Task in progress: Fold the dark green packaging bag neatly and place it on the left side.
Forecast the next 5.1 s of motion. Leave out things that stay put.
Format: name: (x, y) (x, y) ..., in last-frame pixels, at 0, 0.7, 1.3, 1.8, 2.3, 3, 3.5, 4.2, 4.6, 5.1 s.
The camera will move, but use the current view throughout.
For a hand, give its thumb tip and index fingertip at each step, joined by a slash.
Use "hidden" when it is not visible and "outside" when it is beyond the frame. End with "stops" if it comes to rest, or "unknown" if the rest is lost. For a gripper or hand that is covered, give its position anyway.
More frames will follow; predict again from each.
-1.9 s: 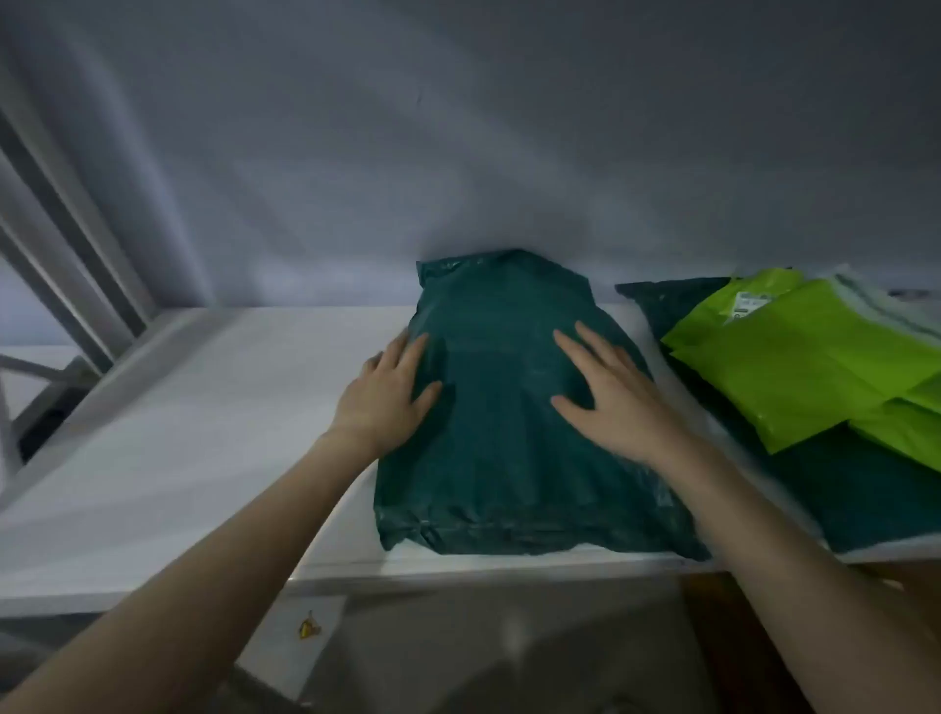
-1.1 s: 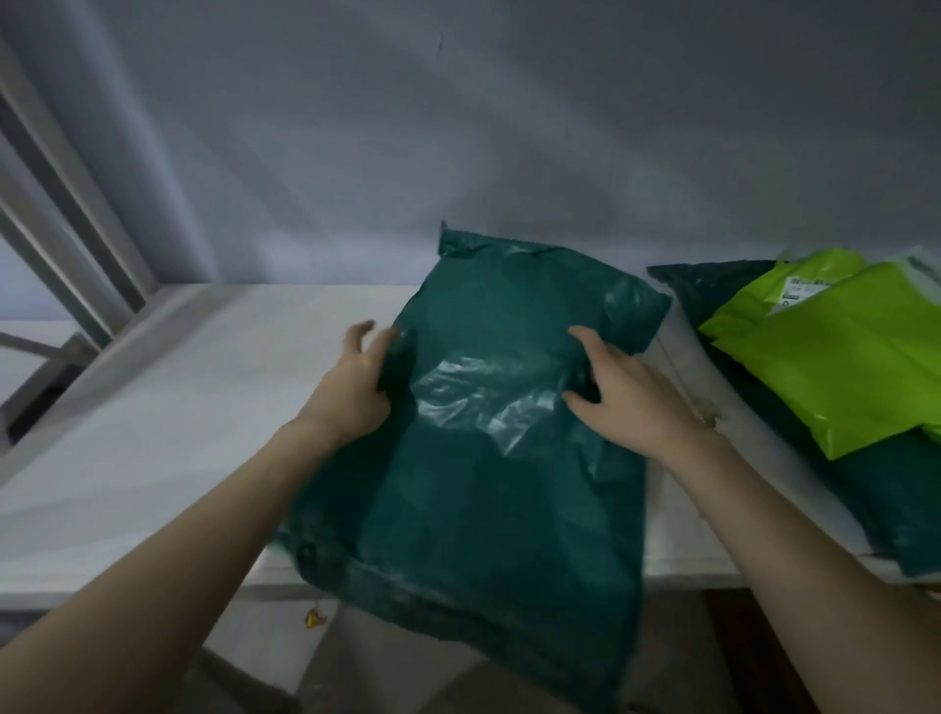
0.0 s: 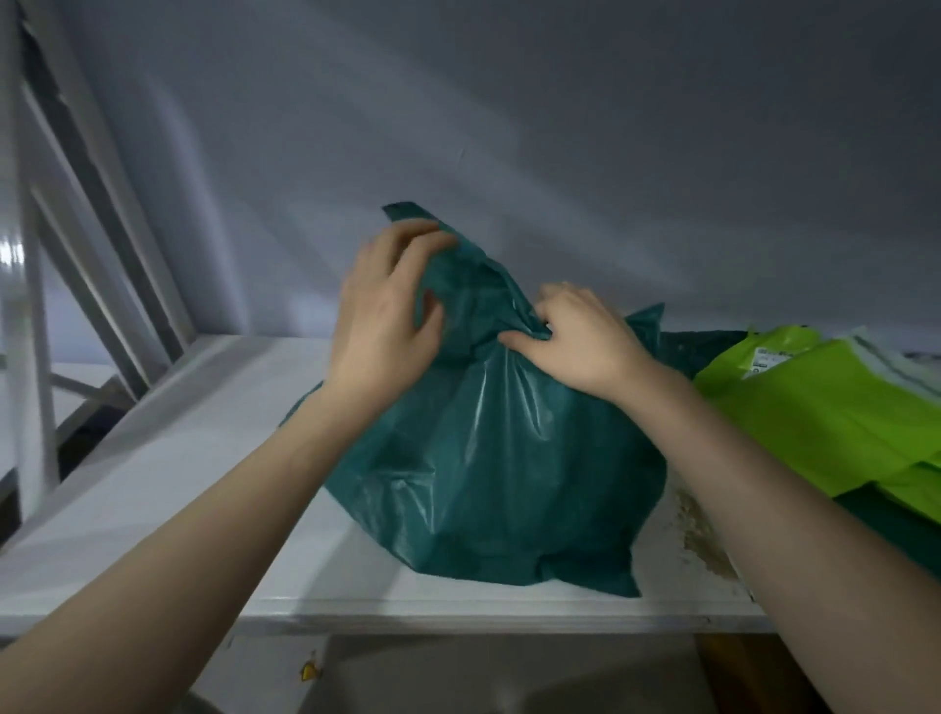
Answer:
dark green packaging bag: (493, 442) (494, 411) (487, 438) (483, 430) (490, 444) (484, 440) (489, 436) (484, 452) stops
left hand: (423, 296)/(444, 244) (390, 340)/(404, 362) (376, 409)/(385, 372) (376, 382)/(362, 362) (371, 419)/(378, 443) (355, 415)/(362, 459) (362, 421)/(365, 385) (353, 445)/(335, 484) (344, 442)/(334, 453) (353, 456)/(349, 438)
right hand: (494, 328)/(545, 349) (580, 319)/(568, 351) (579, 395)/(581, 418) (587, 375)/(584, 379) (605, 447)/(593, 458) (616, 444)/(601, 436) (622, 455)/(603, 442) (606, 461)/(620, 466) (628, 453)/(635, 456) (623, 469)/(622, 515)

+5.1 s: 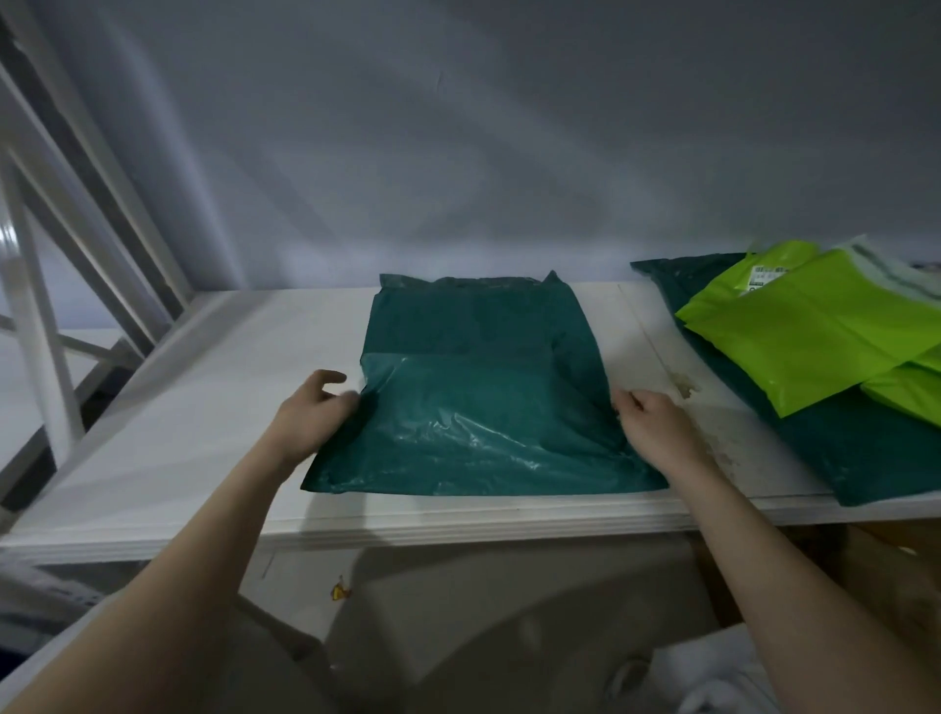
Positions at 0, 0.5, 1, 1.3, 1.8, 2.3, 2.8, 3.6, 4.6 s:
left hand: (354, 391)/(350, 376) (379, 364)/(368, 356) (369, 361)/(367, 385) (359, 368)/(355, 380) (356, 358)/(358, 366) (360, 369)/(365, 358) (349, 354)/(355, 371) (374, 338)/(367, 336) (373, 309)/(370, 312)
right hand: (614, 387)/(614, 429) (602, 361)/(601, 360) (602, 395)/(589, 362) (612, 399)/(596, 364) (614, 385)/(601, 357) (616, 387)/(597, 356) (604, 366)/(609, 352) (576, 346)/(576, 333) (580, 316)/(583, 318)

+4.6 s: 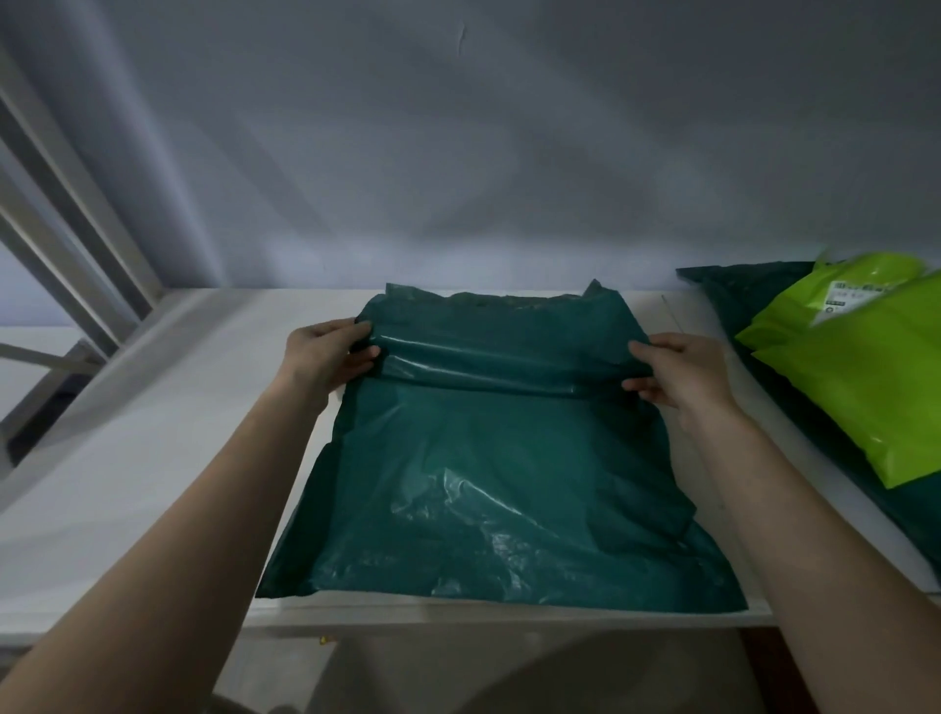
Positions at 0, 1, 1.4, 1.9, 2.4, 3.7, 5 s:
dark green packaging bag: (500, 442) (506, 387) (509, 408) (508, 421) (507, 425) (513, 431) (516, 418)
left hand: (371, 324)/(368, 326) (332, 313)/(343, 308) (371, 330)/(372, 345) (353, 358)/(367, 331) (365, 385)/(345, 351) (330, 347)/(337, 360) (368, 323)/(366, 338)
right hand: (628, 341)/(633, 346) (696, 309)/(665, 320) (644, 343)/(643, 342) (646, 386)/(665, 346) (638, 417)/(678, 382) (686, 375)/(669, 396) (644, 342)/(643, 355)

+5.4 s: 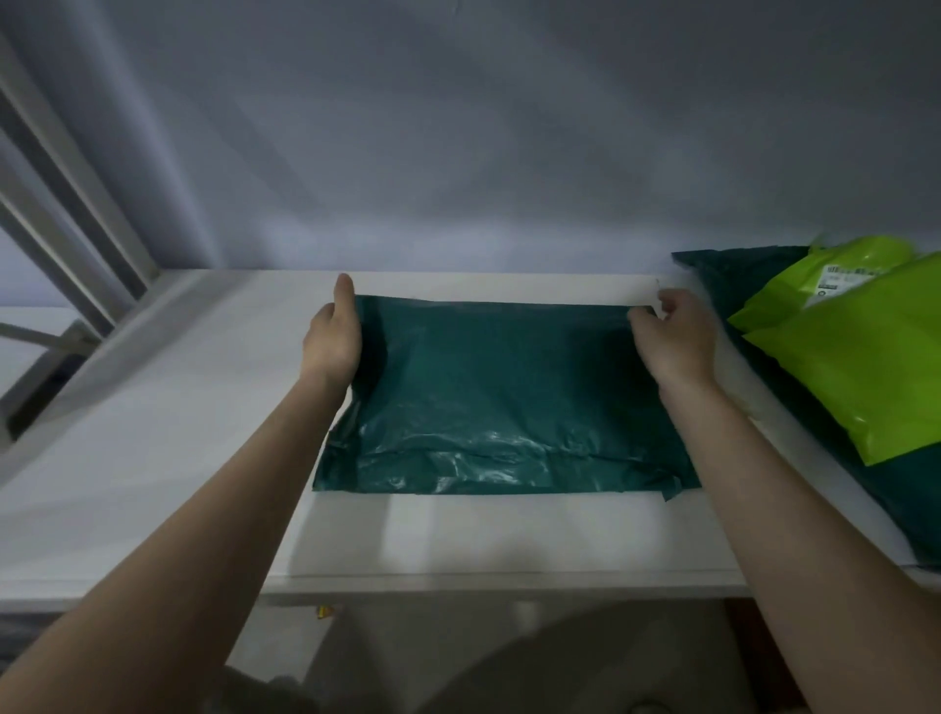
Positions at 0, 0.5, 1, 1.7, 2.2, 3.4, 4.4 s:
left hand: (343, 278)/(353, 307) (356, 413)/(361, 395) (354, 488)/(384, 471) (404, 541)/(409, 465) (425, 527)/(397, 480) (607, 527)/(596, 466) (428, 388)/(361, 335)
right hand: (635, 308)/(633, 303) (408, 459)/(399, 421) (395, 520)/(396, 462) (405, 526)/(409, 474) (490, 526)/(497, 487) (600, 520)/(601, 476) (578, 414)/(656, 356)

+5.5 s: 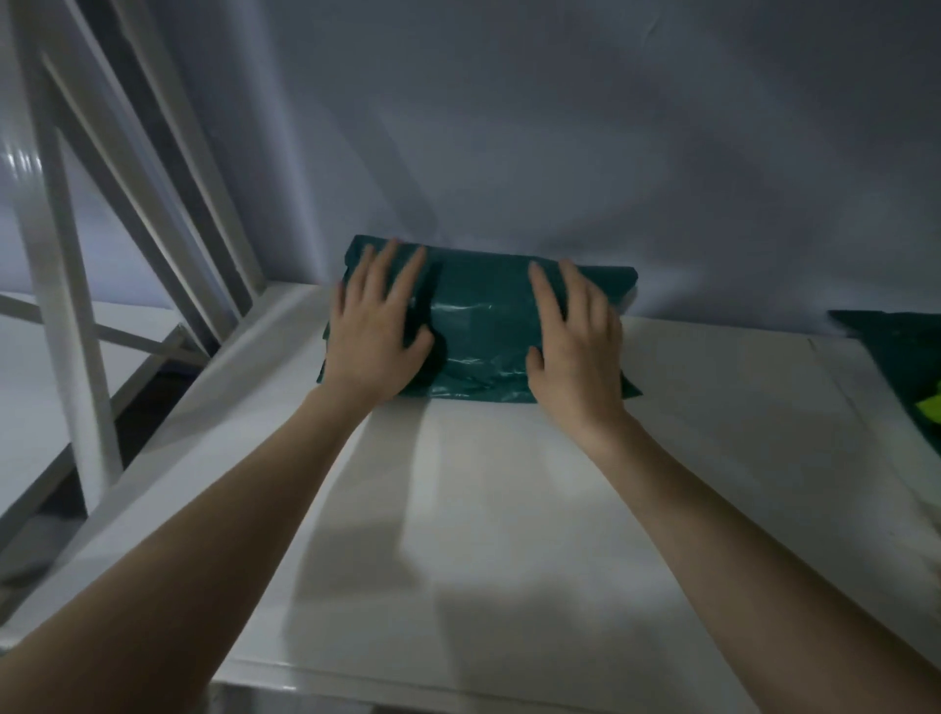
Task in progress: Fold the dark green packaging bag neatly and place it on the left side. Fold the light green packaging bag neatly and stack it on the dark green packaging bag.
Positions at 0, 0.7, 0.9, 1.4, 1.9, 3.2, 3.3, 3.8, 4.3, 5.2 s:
dark green packaging bag: (479, 321) (481, 317) (480, 318) (461, 311) stops
light green packaging bag with white flap: outside outside outside outside outside outside outside (849, 352) (666, 402) (618, 496)
left hand: (428, 326)/(418, 248) (481, 324)/(461, 253) (533, 323)/(517, 245) (901, 321)/(881, 203) outside outside outside outside (698, 432)/(688, 413) (663, 567)/(628, 508)
right hand: (536, 348)/(541, 272) (531, 339)/(553, 260) (575, 339)/(605, 256) outside outside outside outside outside (843, 467)/(906, 440) (667, 569)/(675, 509)

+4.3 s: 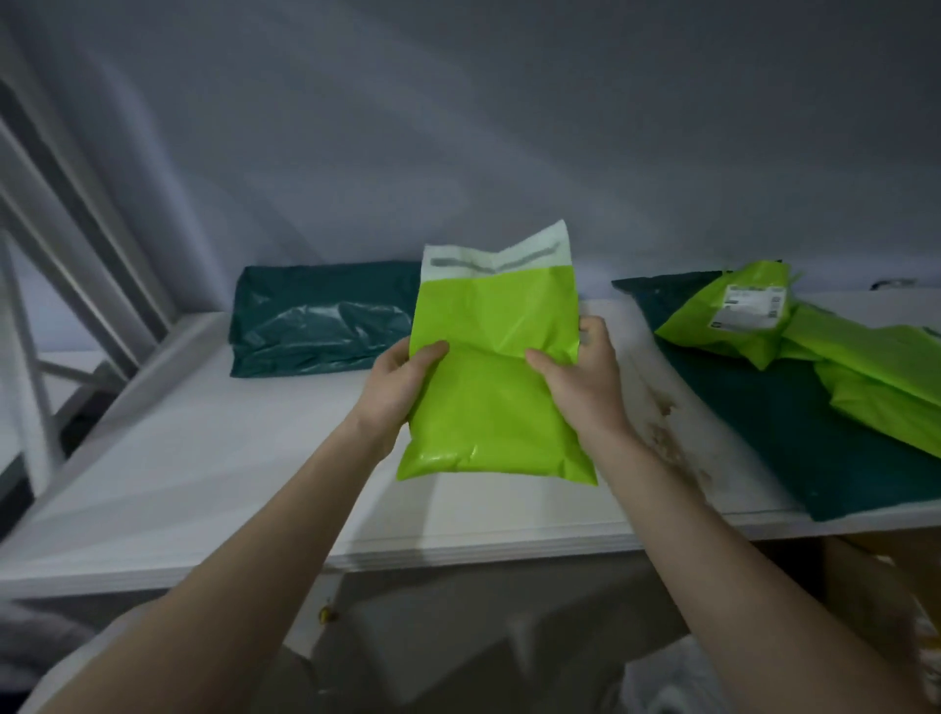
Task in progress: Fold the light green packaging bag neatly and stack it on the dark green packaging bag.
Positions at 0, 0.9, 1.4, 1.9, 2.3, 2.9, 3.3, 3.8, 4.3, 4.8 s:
light green packaging bag with white flap: (496, 356) (490, 437) (494, 441) (492, 456) (492, 453) (493, 452) (499, 440) (502, 426) (506, 402) (504, 405)
left hand: (446, 343)/(450, 338) (465, 444)/(459, 424) (449, 414)/(438, 393) (455, 411)/(456, 380) (428, 403)/(417, 377) (425, 426)/(419, 423) (428, 405)/(423, 402) (432, 404)/(431, 391) (430, 394)/(435, 391) (412, 378)/(431, 397)
right hand: (527, 350)/(556, 329) (473, 449)/(486, 417) (499, 417)/(516, 397) (496, 415)/(495, 384) (523, 405)/(529, 378) (531, 440)/(546, 423) (543, 422)/(550, 418) (543, 413)/(551, 406) (563, 403)/(556, 398) (567, 375)/(553, 394)

